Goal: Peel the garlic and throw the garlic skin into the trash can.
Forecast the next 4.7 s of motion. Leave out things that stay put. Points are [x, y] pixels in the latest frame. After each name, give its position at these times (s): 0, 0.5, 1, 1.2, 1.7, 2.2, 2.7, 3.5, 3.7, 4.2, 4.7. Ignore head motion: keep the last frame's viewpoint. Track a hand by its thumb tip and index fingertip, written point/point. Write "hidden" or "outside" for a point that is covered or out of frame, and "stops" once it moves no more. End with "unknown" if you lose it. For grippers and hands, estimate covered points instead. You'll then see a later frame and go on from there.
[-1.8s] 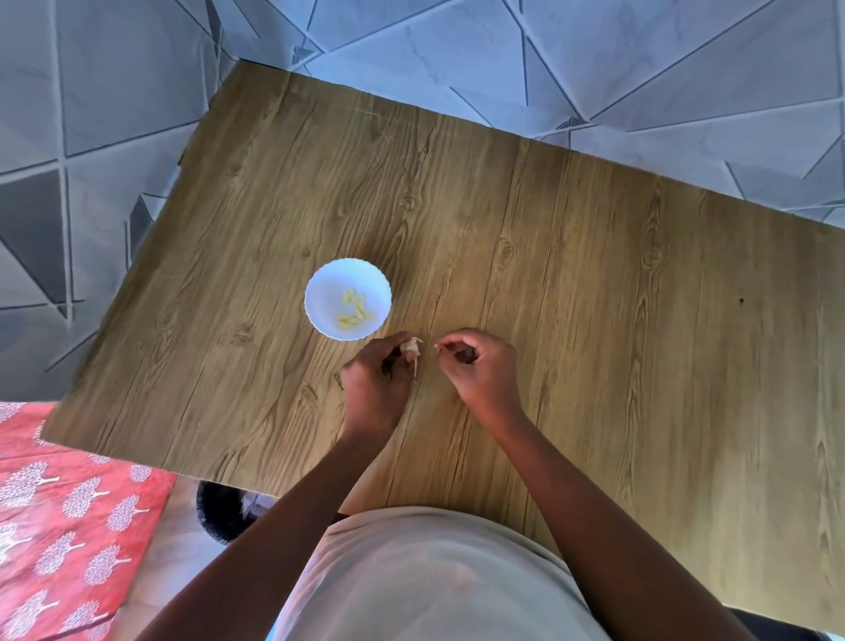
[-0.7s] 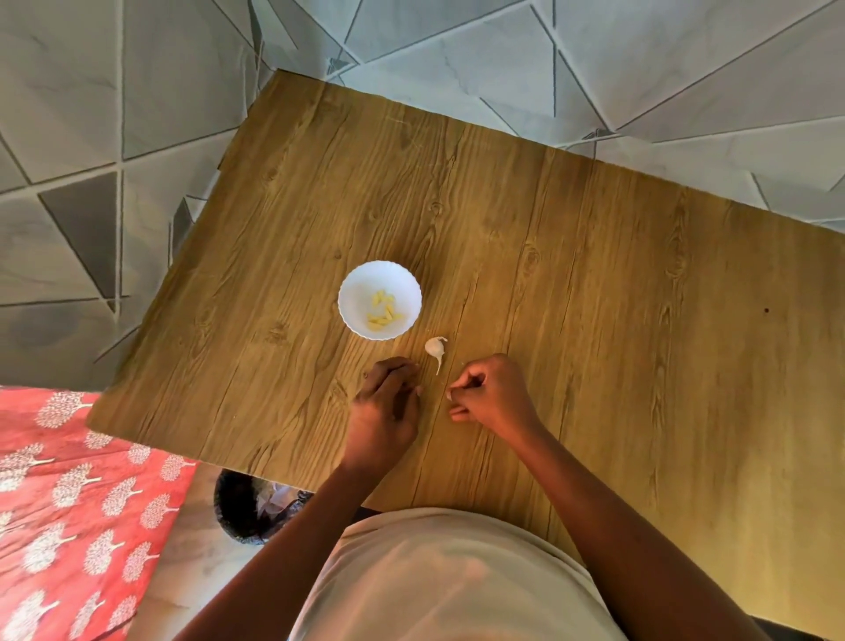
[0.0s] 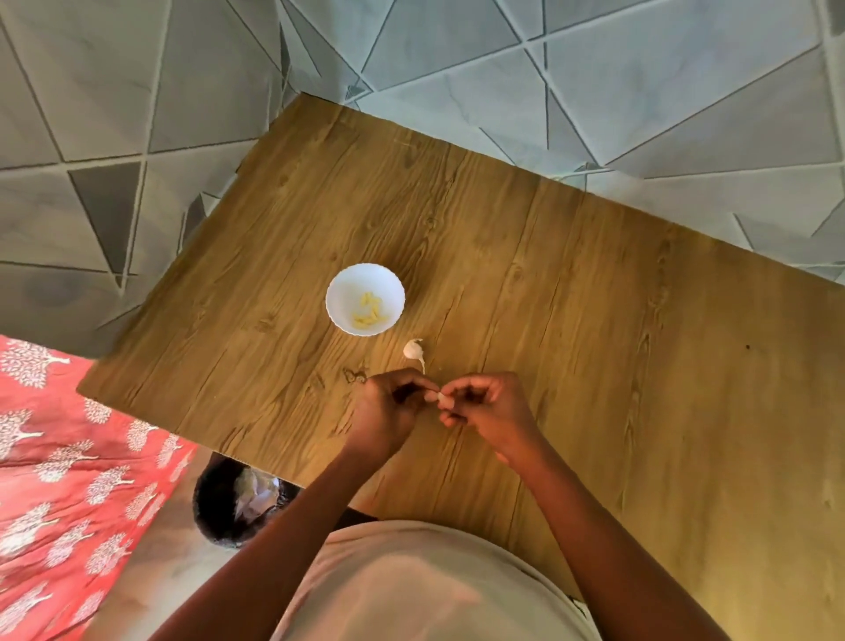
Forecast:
small garlic clove: [440, 397] [431, 396] [428, 396] [428, 400] [427, 414] [421, 392] [425, 398] [443, 397] [444, 394] [403, 394] [364, 393]
left hand: [425, 395]/[437, 392] [418, 397]/[427, 393] [414, 404]/[422, 399] [417, 413]/[425, 404] [416, 408]/[419, 407] [401, 402]/[412, 398] [416, 402]/[419, 397] [408, 409]/[420, 401] [406, 409]/[420, 404] [343, 423]/[348, 411] [357, 442]/[373, 425]
right hand: [443, 402]/[441, 395] [439, 393]/[433, 402] [450, 392]/[444, 393] [444, 388]/[443, 394] [430, 425]/[432, 428] [455, 419]/[449, 405] [443, 399]/[437, 381] [446, 403]/[443, 393] [443, 403]/[442, 393] [386, 403]/[371, 393] [451, 399]/[471, 376]

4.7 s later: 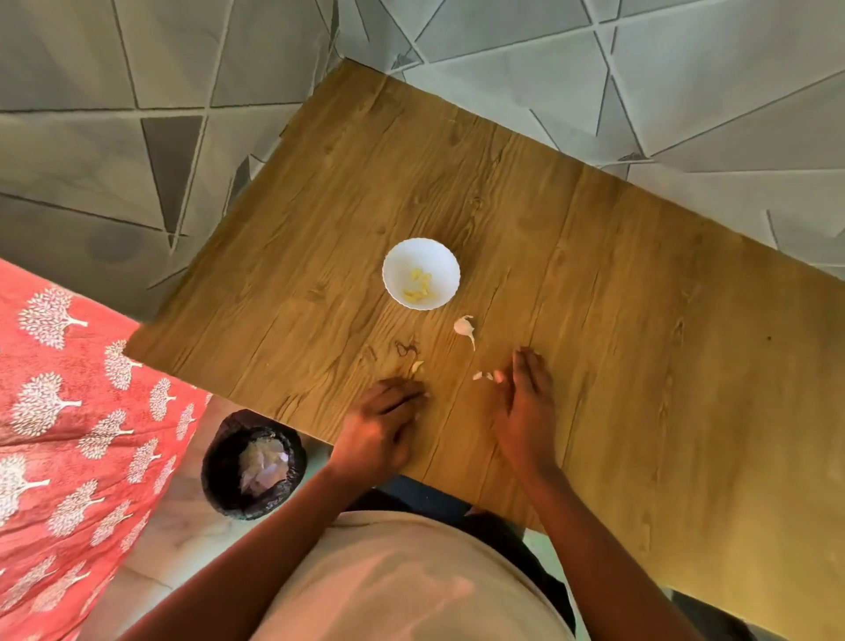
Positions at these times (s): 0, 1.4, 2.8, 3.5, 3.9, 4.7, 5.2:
garlic skin scraps: [485, 377] hidden hidden [391, 408] [353, 401] [342, 417] [341, 420]
left hand: [409, 414]/[425, 398] [396, 420]/[397, 391] [378, 392]/[396, 379] [388, 361]/[440, 364] [350, 355]/[395, 347] [338, 366]/[386, 364] [339, 369]/[389, 368]
right hand: [500, 377]/[517, 356] [432, 410]/[432, 372] [418, 420]/[411, 405] [396, 401]/[403, 406] [426, 434]/[429, 407] [433, 435]/[443, 412] [437, 417]/[436, 417]

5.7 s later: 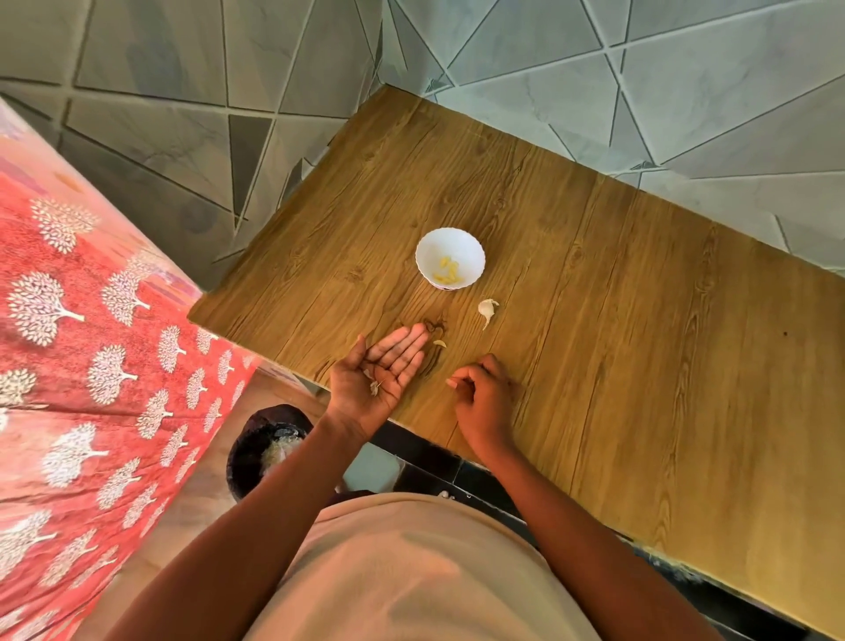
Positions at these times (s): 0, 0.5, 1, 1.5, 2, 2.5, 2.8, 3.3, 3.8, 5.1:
garlic skin scraps: [374, 387] [297, 459] [244, 459] hidden hidden hidden hidden hidden hidden hidden
left hand: [372, 336]/[419, 335] [278, 408]/[317, 386] [217, 436]/[253, 416] [232, 458]/[261, 444] [241, 458]/[261, 454] [236, 452]/[256, 446] [229, 456]/[236, 451] [261, 428]/[275, 425] [433, 348]/[446, 338] [480, 329]/[487, 307]
right hand: [457, 385]/[452, 382] [338, 422]/[333, 427] [249, 443]/[237, 442] [256, 454]/[257, 446] [258, 450]/[254, 457] [268, 456]/[271, 453] [248, 446]/[244, 445] [300, 417]/[296, 407] [492, 369]/[494, 352] [498, 319]/[495, 301]

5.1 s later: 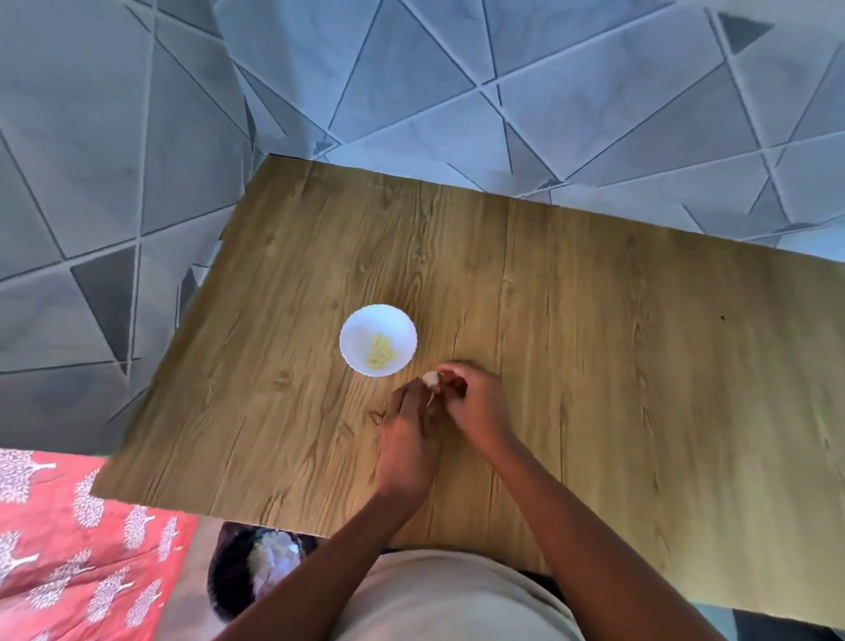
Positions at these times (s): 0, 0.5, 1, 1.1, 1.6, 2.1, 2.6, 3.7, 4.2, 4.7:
partial garlic bulb with stem: [430, 379] [434, 385] [441, 389] [442, 388] [442, 391] stops
left hand: [428, 408]/[430, 381] [430, 399]/[430, 383] [443, 398]/[442, 387] [444, 396]/[443, 387] [440, 401]/[439, 386] [434, 406]/[440, 390] [438, 407]/[440, 392] [431, 408]/[441, 387] [436, 406]/[444, 389] [447, 406]/[441, 391]
right hand: [445, 387]/[437, 368] [444, 385]/[445, 372] [449, 387]/[445, 378] [450, 386]/[447, 375] [448, 393]/[451, 379] [436, 404]/[449, 384] [444, 400]/[453, 385] [439, 409]/[447, 383] [451, 395]/[455, 381] [454, 393]/[451, 392]

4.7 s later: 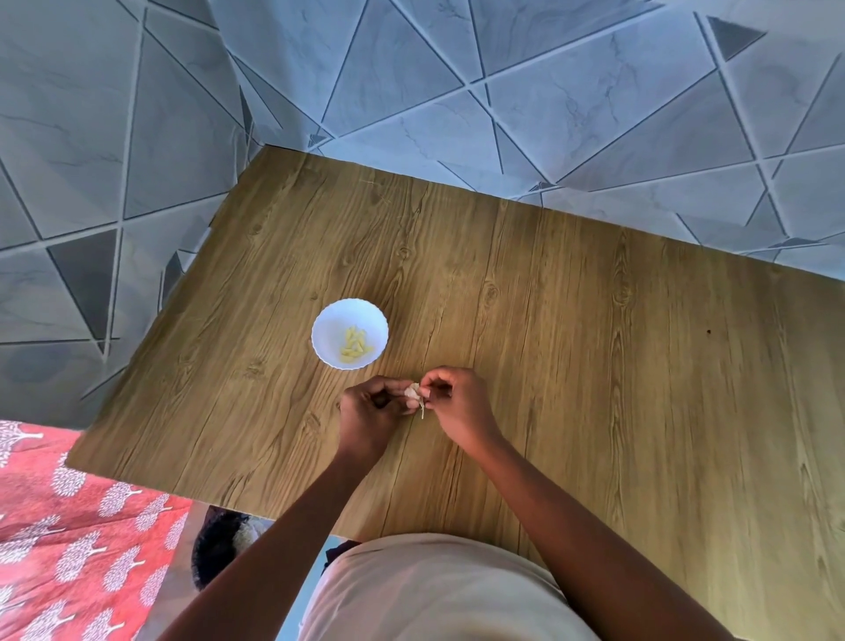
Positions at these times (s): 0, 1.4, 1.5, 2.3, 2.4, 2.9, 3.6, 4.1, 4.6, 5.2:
small garlic clove: hidden hidden hidden [434, 383] [432, 396] [429, 408] [425, 427] stops
left hand: [414, 404]/[409, 389] [410, 399]/[410, 387] [408, 400]/[410, 386] [409, 397]/[402, 379] [402, 402]/[393, 385] [388, 422]/[393, 413] [411, 429]/[420, 417] [412, 422]/[421, 419] [410, 428]/[413, 422] [406, 433]/[414, 423]
right hand: [422, 392]/[418, 390] [425, 389]/[424, 389] [426, 390]/[426, 391] [439, 393]/[438, 388] [435, 403]/[436, 400] [435, 435]/[426, 436] [420, 439]/[431, 432] [424, 424]/[423, 437] [436, 430]/[433, 434] [441, 429]/[443, 441]

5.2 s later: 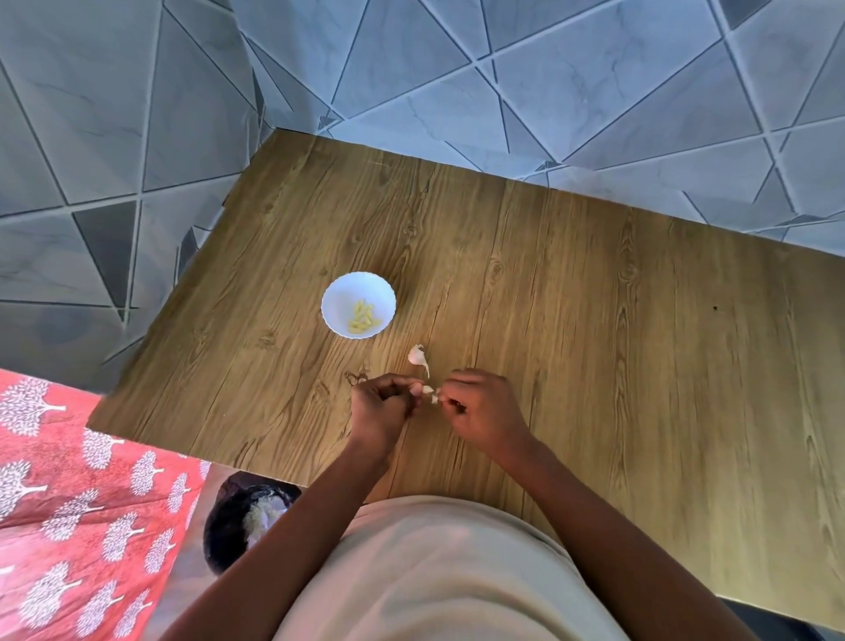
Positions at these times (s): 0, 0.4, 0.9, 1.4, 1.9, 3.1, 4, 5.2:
garlic skin scraps: [434, 399] [425, 420] stops

